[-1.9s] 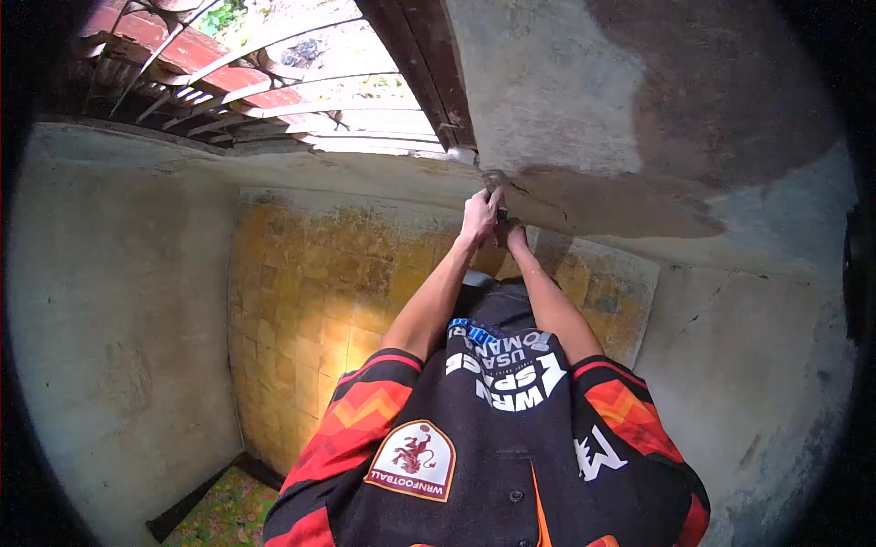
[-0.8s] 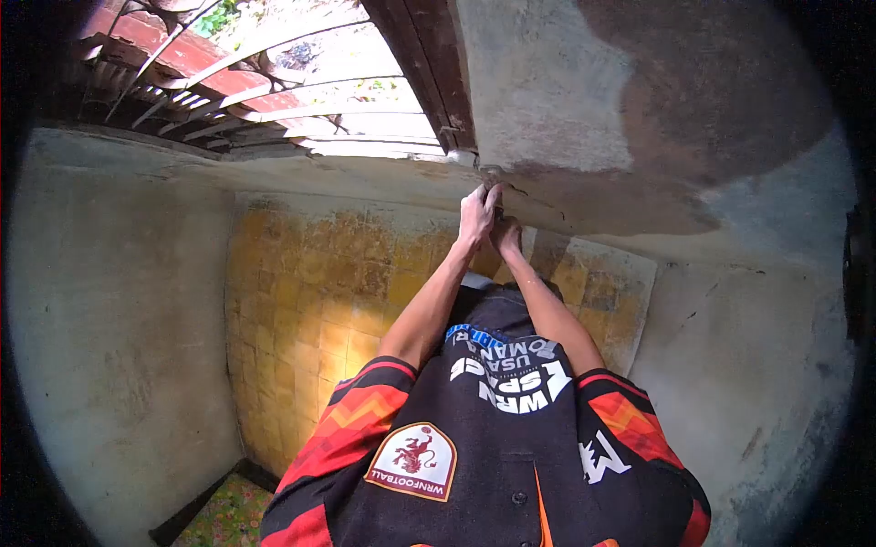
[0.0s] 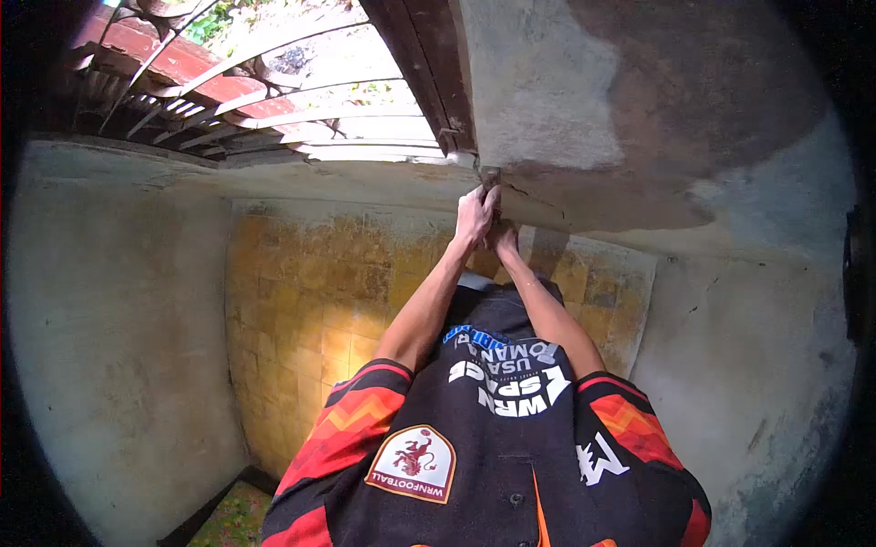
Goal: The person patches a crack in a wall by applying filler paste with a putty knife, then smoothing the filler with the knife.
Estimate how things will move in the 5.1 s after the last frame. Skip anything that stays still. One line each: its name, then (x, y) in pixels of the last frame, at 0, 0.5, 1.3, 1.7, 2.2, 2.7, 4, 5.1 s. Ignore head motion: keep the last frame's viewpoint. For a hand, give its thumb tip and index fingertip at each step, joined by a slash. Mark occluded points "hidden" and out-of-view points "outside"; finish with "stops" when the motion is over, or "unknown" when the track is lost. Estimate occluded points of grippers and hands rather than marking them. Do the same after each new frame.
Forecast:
putty knife with dark handle: (495, 202) (497, 203) (499, 207) (496, 204) (500, 208) (497, 205) (535, 225) (636, 268)
left hand: (498, 188)/(491, 194) (499, 186)/(494, 191) (501, 190)/(492, 200) (500, 187)/(492, 199) (501, 187)/(491, 196) (500, 183)/(489, 194) (512, 225)/(509, 208) (488, 159)/(486, 159)
right hand: (483, 217)/(491, 198) (489, 214)/(494, 214) (483, 221)/(493, 213) (487, 219)/(493, 205) (489, 211)/(499, 212) (483, 209)/(493, 204) (520, 255)/(516, 251) (620, 296)/(622, 288)

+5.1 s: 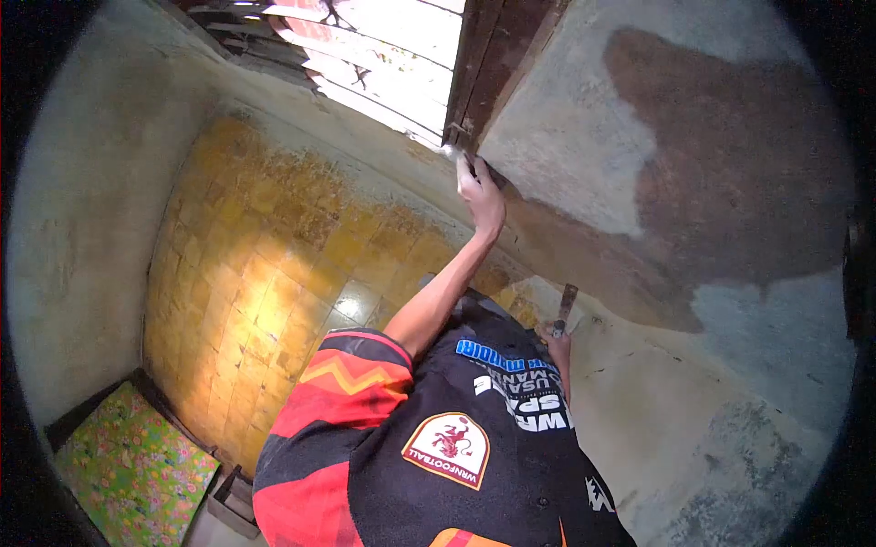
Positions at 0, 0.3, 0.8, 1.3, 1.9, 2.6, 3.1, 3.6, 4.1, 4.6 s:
putty knife with dark handle: (564, 312) (552, 315) (548, 320) (544, 324) (543, 323) (568, 301) (573, 318) (550, 336) stops
small folded brown sandpaper piece: hidden hidden hidden hidden (516, 156) (506, 245) hidden hidden hidden hidden
left hand: (482, 168)/(479, 166) (478, 163)/(475, 159) (484, 163)/(480, 156) (489, 160)/(489, 156) (528, 154)/(515, 155) (511, 241)/(507, 241) (437, 390)/(437, 393) (480, 276)/(479, 276) (505, 239)/(506, 239) (513, 244)/(516, 245)
right hand: (540, 329)/(545, 324) (534, 333)/(543, 332) (538, 338)/(543, 338) (539, 341)/(539, 342) (544, 331)/(546, 333) (574, 325)/(577, 326) (579, 330)/(583, 323) (552, 350)/(555, 341) (556, 351)/(560, 346) (552, 346)/(555, 341)

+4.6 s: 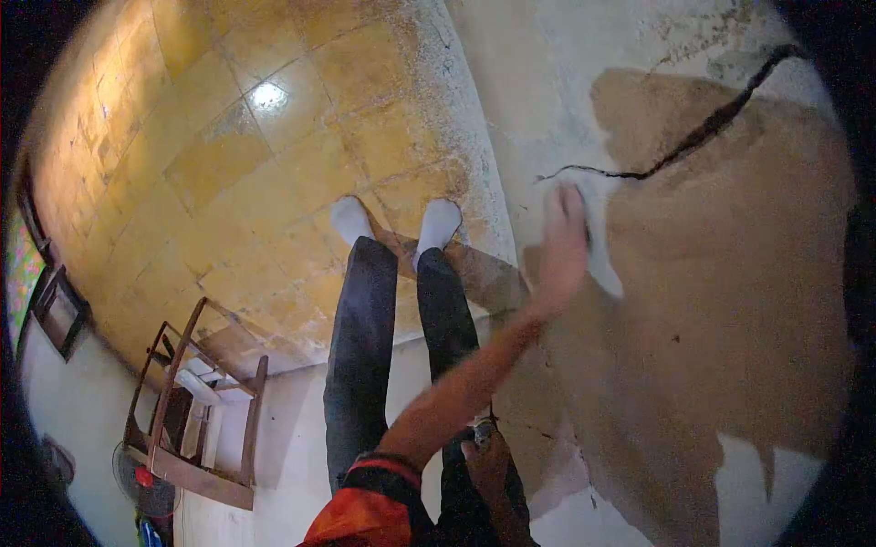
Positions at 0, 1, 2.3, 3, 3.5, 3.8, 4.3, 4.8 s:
putty knife with dark handle: (483, 427) (590, 274) (577, 272) (563, 253) (544, 237) (581, 277) (568, 268) (568, 269)
left hand: (575, 188)/(570, 189) (578, 239)/(574, 223) (576, 219)/(567, 228) (572, 215)/(563, 223) (557, 210)/(548, 209) (582, 233)/(575, 236) (573, 220)/(559, 225) (571, 216)/(563, 214)
right hand: (464, 440)/(476, 426) (608, 298)/(602, 259) (584, 264)/(570, 240) (574, 256)/(556, 237) (555, 241)/(543, 236) (586, 290)/(573, 275) (574, 268)/(556, 255) (577, 268)/(561, 247)

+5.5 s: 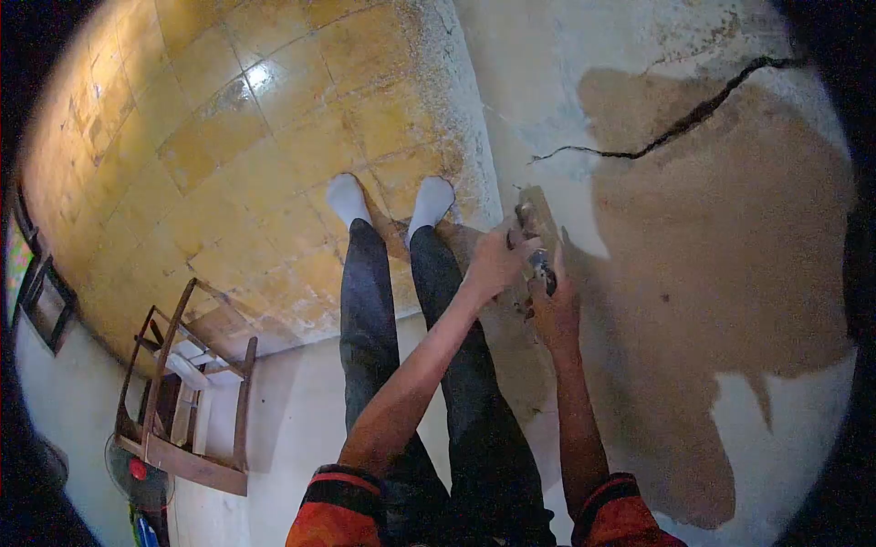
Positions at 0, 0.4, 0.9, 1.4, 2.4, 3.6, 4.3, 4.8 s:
putty knife with dark handle: (535, 249) (579, 259) (547, 229) (555, 181) (536, 182) (542, 198) (537, 186) (541, 185)
small folded brown sandpaper piece: (513, 238) (571, 246) (539, 200) (543, 180) (492, 215) (501, 220) (495, 211) hidden
left hand: (538, 238)/(523, 224) (593, 247)/(575, 221) (565, 211)/(544, 208) (570, 187)/(559, 182) (568, 191)/(547, 187) (578, 183)/(555, 189) (571, 188)/(552, 184) (572, 189)/(558, 179)
right hand: (536, 277)/(546, 255) (555, 304)/(579, 261) (524, 256)/(520, 245) (518, 190)/(517, 181) (499, 180)/(496, 188) (521, 199)/(518, 195) (501, 183)/(496, 185) (507, 172)/(511, 166)

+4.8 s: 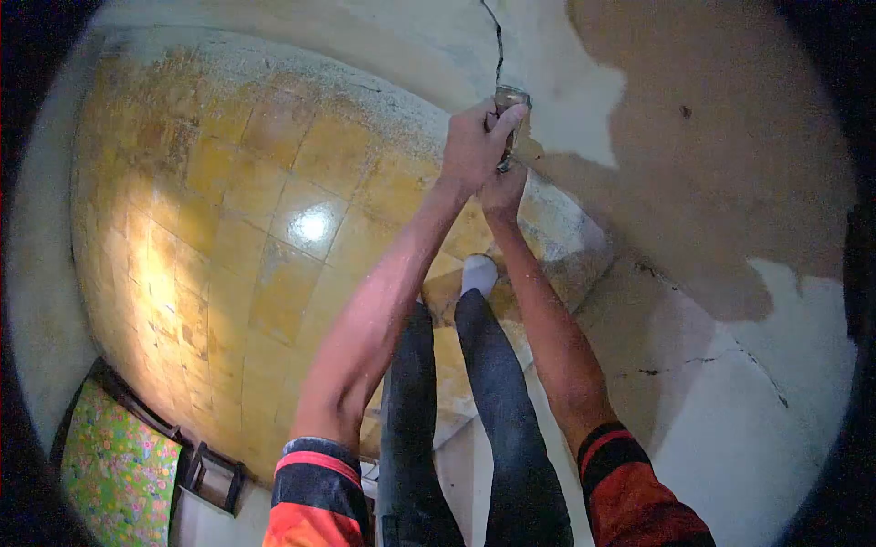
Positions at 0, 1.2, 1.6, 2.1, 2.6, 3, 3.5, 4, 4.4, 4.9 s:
putty knife with dark handle: (509, 137) (508, 139) (515, 128) (517, 130) (520, 128) (519, 143) (515, 143) (516, 118) stops
left hand: (522, 113)/(511, 118) (518, 109)/(507, 119) (522, 99)/(513, 103) (524, 102)/(513, 119) (524, 99)/(518, 118) (525, 107)/(517, 127) (515, 106)/(509, 121) (526, 149)/(500, 93) (529, 143)/(505, 90) (533, 148)/(510, 93)
right hand: (478, 153)/(482, 145) (479, 152)/(484, 150) (484, 156)/(491, 156) (489, 162)/(494, 167) (491, 169)/(500, 174) (501, 175)/(505, 179) (512, 184)/(511, 178) (500, 179)/(511, 161) (500, 178)/(509, 161) (510, 181)/(517, 165)

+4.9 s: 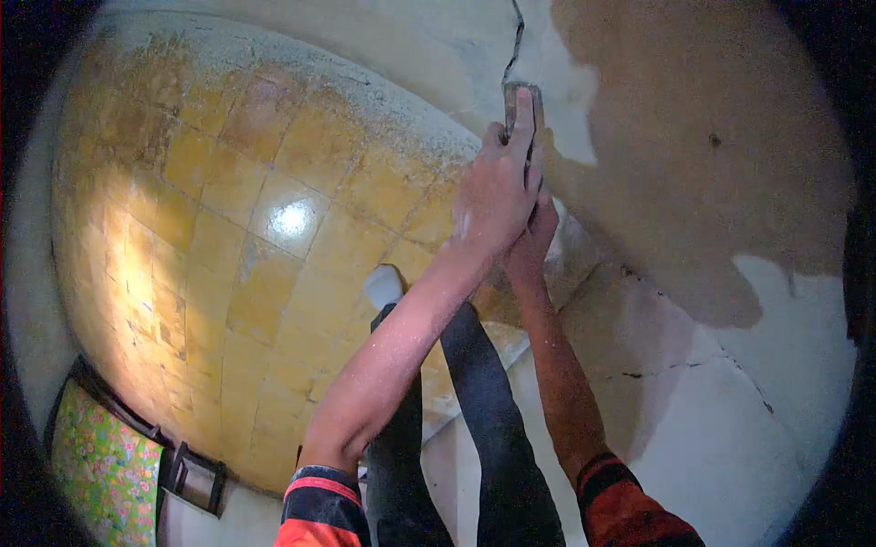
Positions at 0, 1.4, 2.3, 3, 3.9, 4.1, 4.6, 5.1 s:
putty knife with dark handle: (524, 118) (488, 317) (585, 186) (557, 170) (566, 145) (566, 137) (580, 140) (579, 145)
small folded brown sandpaper piece: hidden hidden (544, 153) hidden (566, 239) (566, 242) (574, 244) (578, 244)
left hand: (541, 155)/(520, 95) (477, 286)/(464, 280) (565, 148)/(571, 165) (549, 135)/(558, 160) (547, 119)/(566, 128) (542, 109)/(564, 124) (541, 110)/(557, 136) (548, 117)/(561, 145)
right hand: (512, 188)/(519, 170) (488, 336)/(493, 297) (571, 186)/(564, 180) (537, 182)/(537, 176) (556, 172)/(555, 143) (554, 168)/(553, 139) (553, 173)/(551, 143) (583, 193)/(559, 145)

